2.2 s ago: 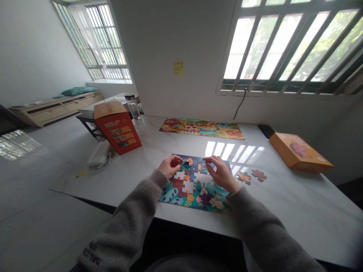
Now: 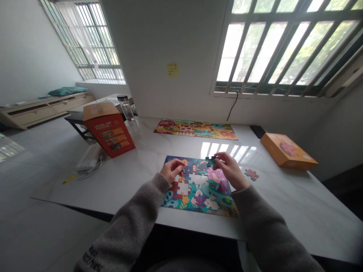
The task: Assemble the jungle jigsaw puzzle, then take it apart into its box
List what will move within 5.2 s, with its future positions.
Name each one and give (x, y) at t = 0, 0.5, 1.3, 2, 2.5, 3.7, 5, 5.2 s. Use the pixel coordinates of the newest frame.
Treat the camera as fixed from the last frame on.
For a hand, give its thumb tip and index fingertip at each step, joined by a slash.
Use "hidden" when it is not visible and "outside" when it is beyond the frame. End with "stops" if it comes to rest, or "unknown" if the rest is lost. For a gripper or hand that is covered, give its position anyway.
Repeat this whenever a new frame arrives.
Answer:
teal jigsaw piece: (210, 162) (204, 174) (203, 176) (203, 180) (205, 181) (203, 180) hidden hidden
left hand: (185, 166)/(184, 167) (188, 169)/(189, 167) (203, 173)/(201, 173) (202, 175)/(202, 175) (203, 183)/(205, 179) (200, 180)/(203, 179) (200, 181)/(201, 174) (200, 180)/(201, 175)
right hand: (215, 159)/(215, 157) (207, 171)/(205, 166) (217, 171)/(213, 170) (212, 183)/(206, 184) (212, 184)/(206, 185) (210, 189)/(202, 183) (238, 179)/(243, 177) (237, 175)/(240, 177)

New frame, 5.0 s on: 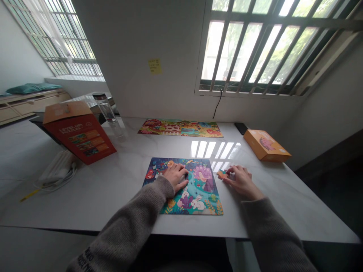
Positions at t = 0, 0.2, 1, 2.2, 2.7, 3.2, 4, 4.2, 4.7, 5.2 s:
orange jigsaw piece: (222, 175) (219, 173) (188, 170) (172, 190) (167, 189) stops
left hand: (187, 181)/(187, 174) (187, 181)/(188, 175) (185, 179)/(183, 168) (161, 182)/(163, 183) (163, 183)/(163, 184) (167, 193)/(167, 189) (168, 190)/(167, 187) (164, 181)/(165, 182) stops
right hand: (223, 176)/(228, 174) (221, 173)/(225, 174) (195, 172)/(196, 172) (178, 200)/(177, 191) (170, 199)/(170, 193) (171, 198)/(169, 194) (213, 170)/(209, 165) (231, 171)/(233, 164) (237, 172)/(242, 169) (232, 169)/(236, 168)

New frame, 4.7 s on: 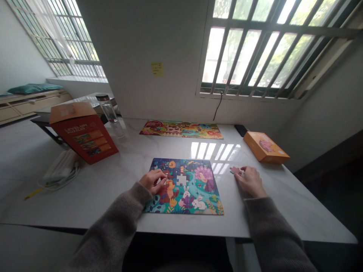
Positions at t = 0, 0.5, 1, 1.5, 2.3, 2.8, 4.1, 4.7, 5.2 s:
reddish-brown jigsaw piece: (236, 172) (232, 171) (186, 177) (173, 179) (174, 178) (169, 173) (161, 182) stops
left hand: (166, 179)/(166, 181) (166, 178)/(166, 181) (170, 184)/(171, 175) (172, 187)/(171, 175) (172, 185)/(168, 178) (164, 181)/(166, 171) (156, 183)/(159, 173) (153, 183)/(160, 181) (157, 183)/(163, 180)
right hand: (237, 173)/(242, 170) (232, 171)/(236, 169) (191, 173)/(193, 175) (181, 178)/(179, 176) (178, 179)/(179, 176) (189, 173)/(186, 171) (171, 182)/(165, 185) (170, 188)/(162, 186) (170, 188)/(162, 186)

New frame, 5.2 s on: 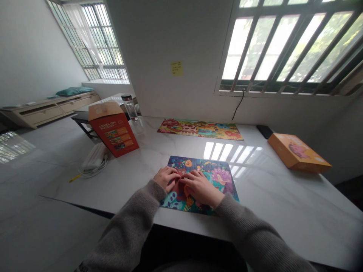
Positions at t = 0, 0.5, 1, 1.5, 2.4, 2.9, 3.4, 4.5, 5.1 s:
dark blue jigsaw piece: hidden hidden hidden (181, 163) (179, 162) (181, 165) (200, 171) (203, 165) (197, 172)
left hand: (174, 180)/(180, 178) (177, 181)/(181, 178) (176, 182)/(181, 181) (174, 180)/(179, 179) (174, 180)/(178, 181) (174, 180)/(178, 182) (174, 180)/(178, 182) (190, 168)/(192, 167) (195, 169)/(192, 173)
right hand: (187, 187)/(179, 183) (188, 187)/(180, 182) (187, 187)/(181, 185) (183, 168)/(180, 165) (179, 166)/(178, 159) (182, 164)/(181, 161) (204, 171)/(208, 172) (206, 167)/(208, 160) (201, 175)/(202, 170)

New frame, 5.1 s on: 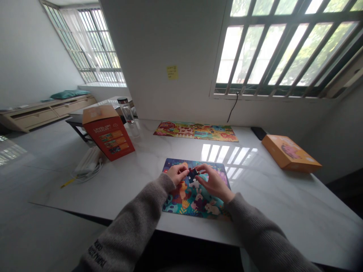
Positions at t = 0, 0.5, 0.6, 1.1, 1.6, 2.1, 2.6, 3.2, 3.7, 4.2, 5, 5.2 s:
dark blue jigsaw piece: (193, 174) (196, 177) (194, 178) (192, 180) (195, 181) hidden hidden hidden hidden hidden hidden hidden
blue jungle jigsaw puzzle: (195, 187) (195, 187) (195, 187) (195, 187) (195, 187) (195, 187) (194, 187) (192, 165) (193, 154) (194, 153) stops
left hand: (190, 171)/(187, 175) (188, 168)/(188, 173) (188, 171)/(189, 173) (189, 178)/(189, 177) (190, 185)/(190, 179) (173, 190)/(176, 181) (158, 208)/(162, 190) (163, 178)/(165, 168) (169, 164)/(170, 158) (169, 162)/(170, 156) (167, 160)/(170, 154) (167, 164)/(171, 164)
right hand: (197, 176)/(197, 172) (199, 182)/(195, 175) (199, 183)/(196, 176) (197, 187)/(193, 181) (217, 167)/(213, 167) (219, 193)/(214, 192) (232, 221)/(223, 213) (220, 185)/(212, 182) (219, 168)/(212, 167) (218, 168)/(212, 165) (219, 168)/(212, 162) (219, 172)/(213, 167)

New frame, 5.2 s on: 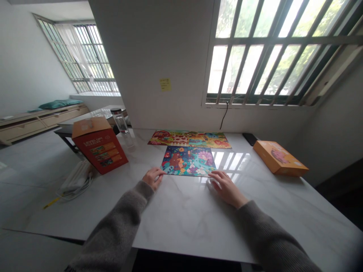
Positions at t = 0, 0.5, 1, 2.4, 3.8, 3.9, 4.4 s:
flat orange puzzle box: (280, 158) (280, 158) (280, 158) (280, 158) (244, 151) (219, 155) (194, 176)
left hand: (162, 175)/(166, 174) (174, 192)/(177, 192) (177, 195)/(180, 195) (175, 192)/(179, 193) (176, 186)/(181, 185) (172, 179)/(173, 170) (173, 181)/(169, 165)
right hand: (214, 181)/(208, 176) (203, 199)/(195, 196) (195, 199)/(188, 195) (208, 197)/(200, 191) (248, 169)/(262, 156) (229, 176)/(238, 159) (218, 183)/(216, 166)

